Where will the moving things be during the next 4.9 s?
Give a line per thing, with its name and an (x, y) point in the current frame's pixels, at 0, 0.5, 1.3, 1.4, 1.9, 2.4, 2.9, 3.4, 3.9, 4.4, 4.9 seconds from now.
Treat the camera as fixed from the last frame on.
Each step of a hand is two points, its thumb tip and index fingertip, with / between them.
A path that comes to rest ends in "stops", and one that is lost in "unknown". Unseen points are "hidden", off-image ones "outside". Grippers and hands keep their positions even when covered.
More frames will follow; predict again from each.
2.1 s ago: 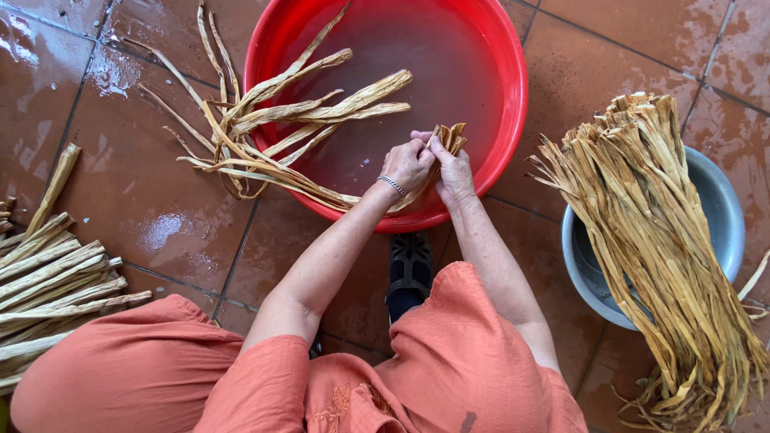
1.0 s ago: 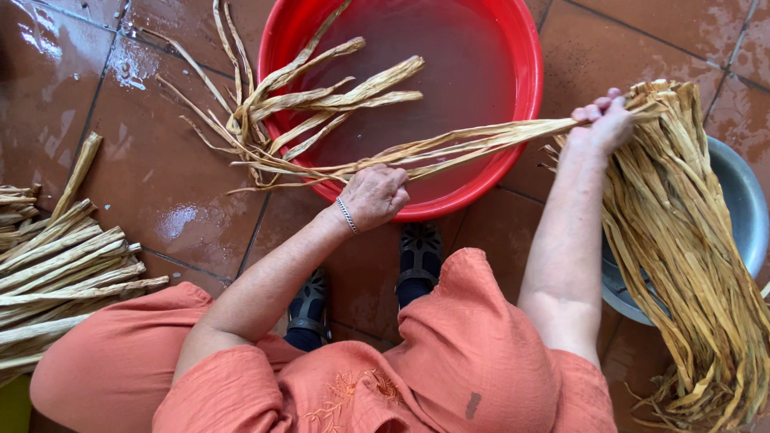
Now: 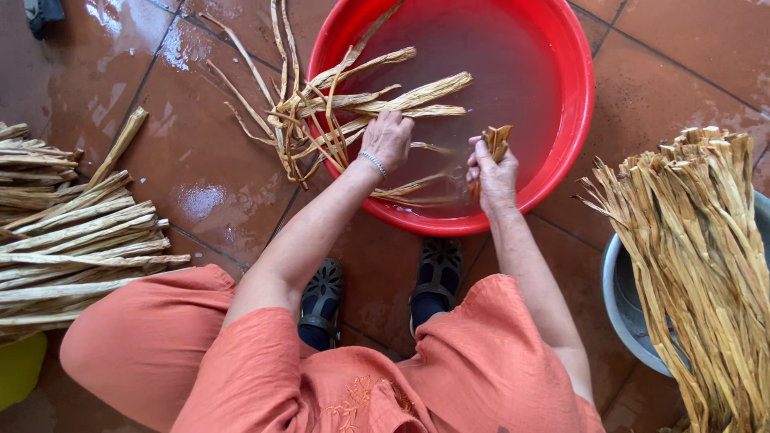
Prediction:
bunch of dried stalks: (484, 168) (492, 175) (509, 164) (514, 165) (546, 162) (605, 161) (627, 155) (518, 169) (504, 175) (495, 170) (532, 154)
dried tan stalk: (403, 114) (409, 143) hidden hidden hidden hidden hidden hidden hidden hidden hidden
dried tan stalk: (331, 102) (331, 102) (331, 102) (331, 102) (331, 102) (331, 102) (331, 102) (331, 102) (350, 87) (377, 165) (386, 155)
left hand: (408, 137)/(406, 132) (446, 138)/(442, 137) (494, 176)/(483, 180) (496, 179)/(485, 181) (468, 199)/(460, 196) (412, 186)/(409, 183) (402, 169)/(410, 140) (402, 167)/(402, 167) (391, 90)/(386, 82) (485, 145)/(480, 142) (518, 164)/(507, 156)
right hand: (479, 138)/(476, 139) (500, 143)/(490, 139) (547, 126)/(534, 128) (566, 120)/(552, 124) (675, 127)/(664, 124) outside outside (455, 154)/(448, 145) (470, 137)/(475, 131) (508, 126)/(500, 120) (563, 119)/(550, 124)

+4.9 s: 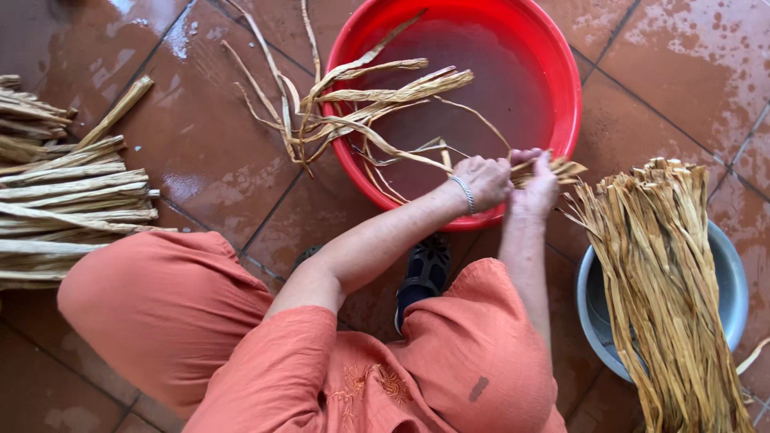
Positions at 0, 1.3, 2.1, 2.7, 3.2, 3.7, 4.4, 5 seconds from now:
bunch of dried stalks: (520, 174) (561, 187) (518, 177) (471, 203) (465, 198) (461, 202) (501, 191) (533, 188)
dried tan stalk: (361, 60) (361, 60) (361, 60) (407, 83) (441, 198) hidden hidden hidden
left hand: (507, 182)/(498, 174) (435, 214)/(429, 208) (397, 165)/(393, 162) (399, 91)/(395, 87) (408, 204)/(415, 199) (468, 174)/(470, 157) (479, 198)/(478, 199) (470, 218)/(465, 221)
right hand: (550, 147)/(538, 150) (704, 192)/(693, 183) (559, 131)/(551, 133) (490, 155)/(476, 156) (503, 160)/(499, 153) (481, 160)/(478, 153) (541, 161)/(530, 159) (627, 170)/(619, 163)

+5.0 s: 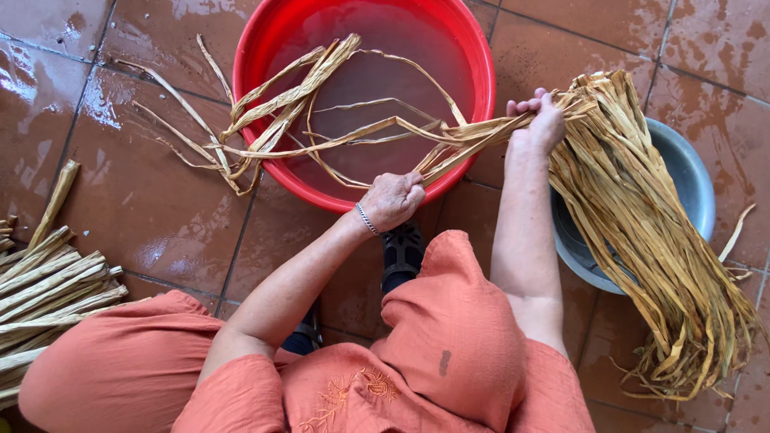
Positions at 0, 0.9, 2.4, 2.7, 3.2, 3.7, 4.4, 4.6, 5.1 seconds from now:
bunch of dried stalks: (469, 137) (522, 122) (420, 169) (420, 164) (431, 159) (451, 152) (505, 127) (515, 128) (542, 130)
dried tan stalk: (289, 96) (289, 96) (313, 193) (307, 191) (314, 194) (347, 196) hidden hidden hidden
left hand: (418, 185)/(415, 190) (340, 172)/(343, 175) (402, 150)/(401, 137) (415, 139)/(410, 145) (423, 148)/(421, 149) (428, 178)/(420, 178) (389, 203)/(383, 202) (382, 203)/(377, 201) (344, 194)/(345, 195)
right hand: (552, 89)/(543, 85) (670, 74)/(664, 75) (424, 132)/(429, 123) (423, 125)/(408, 121) (438, 120)/(430, 121) (508, 99)/(502, 99) (620, 88)/(615, 92) (635, 96)/(633, 97) (680, 117)/(676, 114)

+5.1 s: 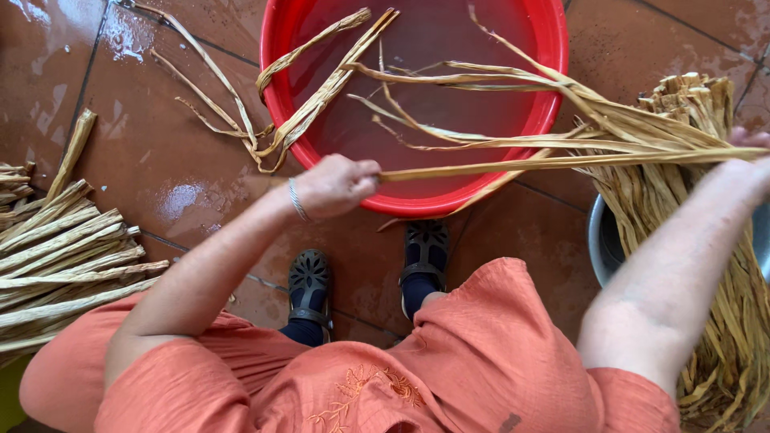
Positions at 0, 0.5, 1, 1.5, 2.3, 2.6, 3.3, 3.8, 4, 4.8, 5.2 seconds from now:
bunch of dried stalks: (614, 132) (568, 143) (525, 154) (519, 156) (474, 84) (462, 108) (469, 102) (472, 89) (487, 69) (601, 63) (614, 96)
dried tan stalk: (322, 96) (322, 96) (307, 65) (227, 28) (307, 152) (391, 50) (394, 168) (407, 163) (424, 163) hidden hidden
left hand: (375, 182)/(377, 182) (383, 156)/(383, 151) (319, 81)/(313, 71) (271, 13)/(258, 15) outside outside/(446, 7) outside/(481, 12) (487, 31)/(486, 49) (494, 41)/(496, 69) (466, 107)/(464, 129) (396, 130)/(402, 146)

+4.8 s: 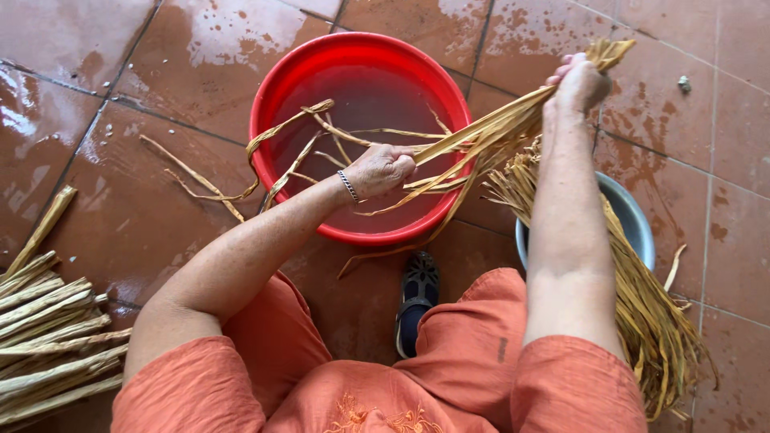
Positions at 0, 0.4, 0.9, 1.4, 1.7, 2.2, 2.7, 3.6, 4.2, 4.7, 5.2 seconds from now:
bunch of dried stalks: (487, 132) (501, 152) (508, 159) (475, 143) (437, 174) (414, 166) (397, 163) (492, 131) (515, 144) (534, 154) (508, 131)
dried tan stalk: (277, 186) (277, 186) (277, 186) (288, 170) (305, 156) (362, 150) (357, 141) (402, 134) (415, 138) (427, 145) hidden
left hand: (407, 162)/(407, 179) (358, 181)/(363, 195) (307, 193)/(309, 205) (310, 182)/(311, 176) (319, 156)/(333, 153) (372, 138)/(384, 128) (393, 102)/(398, 119) (377, 148)/(376, 166) (330, 168)/(328, 185) (290, 180)/(287, 196) (285, 160)/(285, 158)
right hand: (579, 52)/(575, 54) (637, 87)/(641, 81) (646, 89)/(639, 85) (527, 66)/(515, 70) (441, 101)/(446, 103) (412, 95)/(409, 93) (401, 78)/(396, 84) (564, 45)/(564, 41) (631, 59)/(634, 56) (631, 70)/(629, 70) (596, 49)/(590, 51)

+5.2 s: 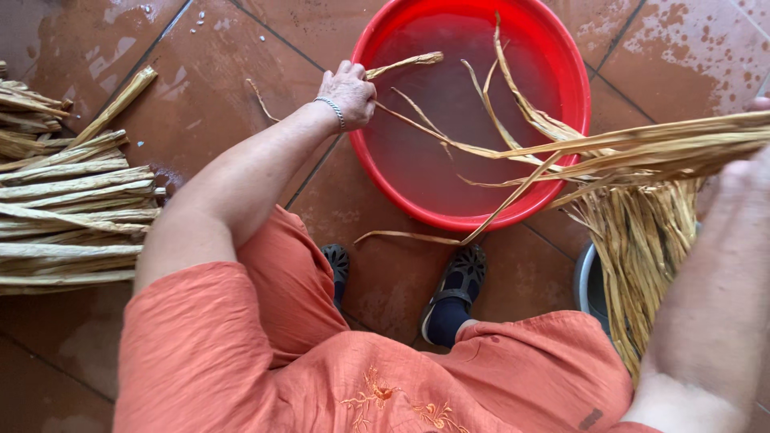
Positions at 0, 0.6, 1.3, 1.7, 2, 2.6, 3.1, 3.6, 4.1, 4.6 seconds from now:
bunch of dried stalks: (626, 154) (542, 172) (534, 158) (531, 161) (533, 154) (520, 136) (569, 113) (609, 127) (632, 159) (637, 180)
dried tan stalk: (355, 82) (404, 84) (469, 120) (467, 115) (469, 102) (462, 115) (475, 132) (527, 134) (553, 146) (570, 163)
left hand: (370, 110)/(369, 107) (423, 92)/(431, 89) (516, 116)/(516, 97) (532, 90)/(534, 85) (542, 76)/(541, 80) (560, 66)/(552, 92) (553, 103)/(546, 125) (527, 133)/(519, 154) (480, 155)/(471, 172) (440, 168)/(431, 186)
right hand: outside (575, 93)/(581, 98) (568, 84)/(569, 73) (561, 82)/(566, 75) (566, 67)/(574, 66) (599, 24)/(584, 26) (677, 4)/(685, 3) (758, 50)/outside outside outside

